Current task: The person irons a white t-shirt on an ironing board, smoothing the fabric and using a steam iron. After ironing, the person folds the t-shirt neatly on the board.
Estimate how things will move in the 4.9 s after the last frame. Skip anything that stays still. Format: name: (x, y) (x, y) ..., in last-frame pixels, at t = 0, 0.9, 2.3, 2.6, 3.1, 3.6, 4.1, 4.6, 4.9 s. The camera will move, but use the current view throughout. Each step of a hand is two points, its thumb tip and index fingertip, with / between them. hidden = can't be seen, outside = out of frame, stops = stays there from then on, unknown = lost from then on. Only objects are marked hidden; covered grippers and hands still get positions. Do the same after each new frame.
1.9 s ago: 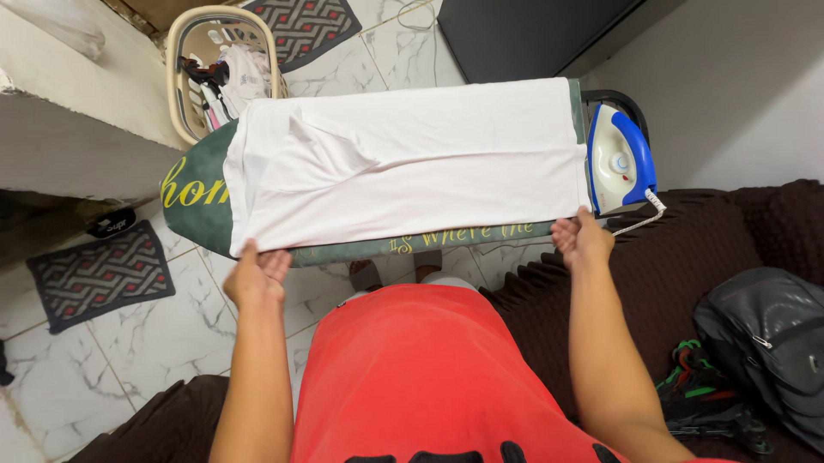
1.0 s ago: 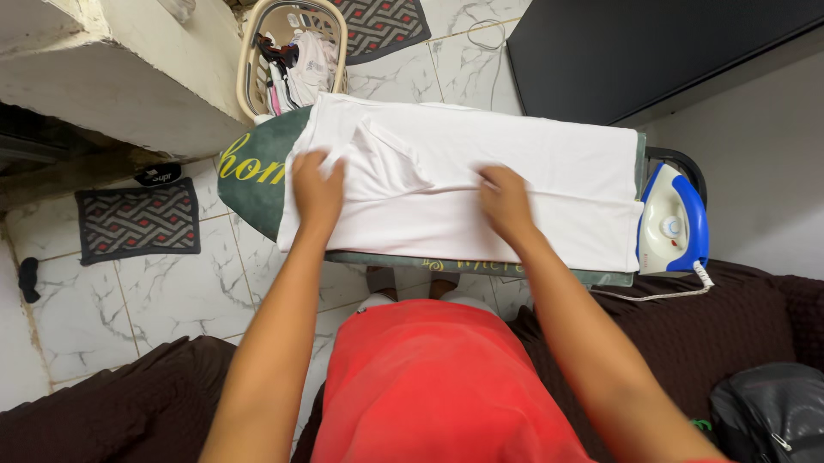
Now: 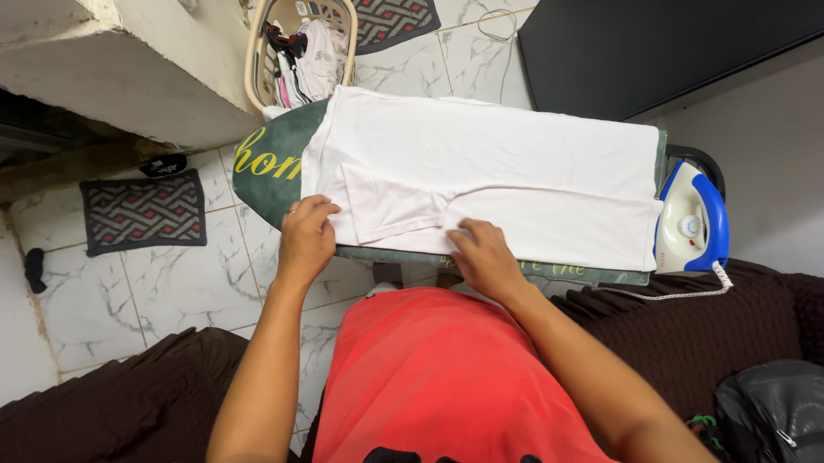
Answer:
left hand: (325, 223)/(338, 211) (311, 229)/(312, 237) (282, 240)/(260, 239) (362, 256)/(364, 243) (332, 268)/(342, 235) (353, 271)/(363, 236) (385, 266)/(371, 228) (449, 274)/(449, 232) (480, 298)/(498, 262)
right hand: (455, 256)/(450, 236) (518, 245)/(520, 241) (649, 266)/(649, 282) (554, 269)/(557, 252) (472, 271)/(464, 245) (425, 283)/(412, 247) (490, 267)/(508, 229) (557, 264)/(599, 239) (578, 263)/(620, 237)

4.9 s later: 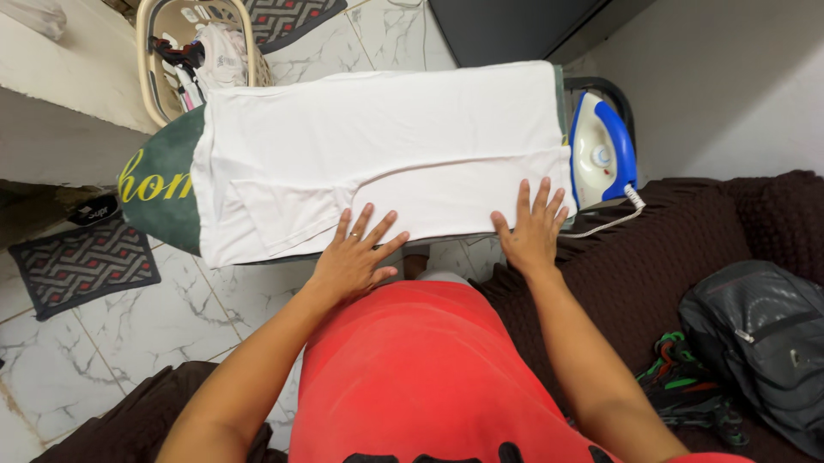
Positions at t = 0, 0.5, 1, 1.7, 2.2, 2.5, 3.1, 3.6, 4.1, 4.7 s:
white t-shirt: (384, 159) (371, 164) (380, 170) (380, 156) (378, 174) (384, 190) (373, 189) (365, 180) (366, 183) (366, 191)
left hand: (398, 271)/(408, 231) (352, 210)/(338, 181) (234, 92)/(218, 105) (220, 51)/(220, 32) (235, 192)/(224, 171) (219, 202)/(208, 181) (208, 212)/(207, 194) (181, 151)/(179, 133) (181, 158)/(177, 168) (268, 214)/(241, 203)
right hand: (493, 215)/(528, 181) (501, 167)/(519, 138) (502, 57)/(515, 48) (532, 44)/(531, 43) (526, 156)/(524, 150) (544, 159)/(543, 158) (517, 178)/(513, 164) (363, 208)/(353, 194) (367, 213)/(357, 196) (487, 200)/(484, 183)

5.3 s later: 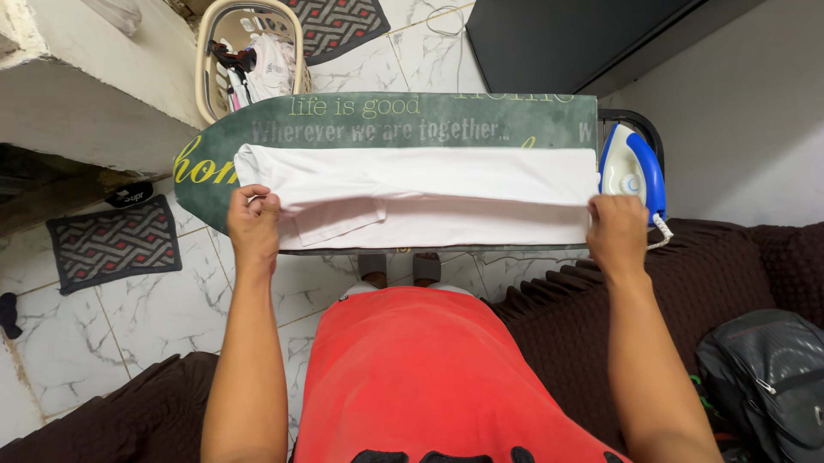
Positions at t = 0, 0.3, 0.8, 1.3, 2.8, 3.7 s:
white t-shirt: (420, 195) (406, 189) (405, 186) (410, 185) (414, 184) (415, 190)
left hand: (279, 198)/(269, 191) (258, 207)/(251, 195) (229, 148)/(222, 141) (239, 149)/(225, 152) (250, 143)/(236, 137) (287, 182)/(277, 181)
right hand: (592, 210)/(591, 207) (531, 214)/(529, 195) (431, 164)/(425, 142) (386, 188)/(377, 178) (362, 189)/(362, 173) (380, 176)/(390, 175)

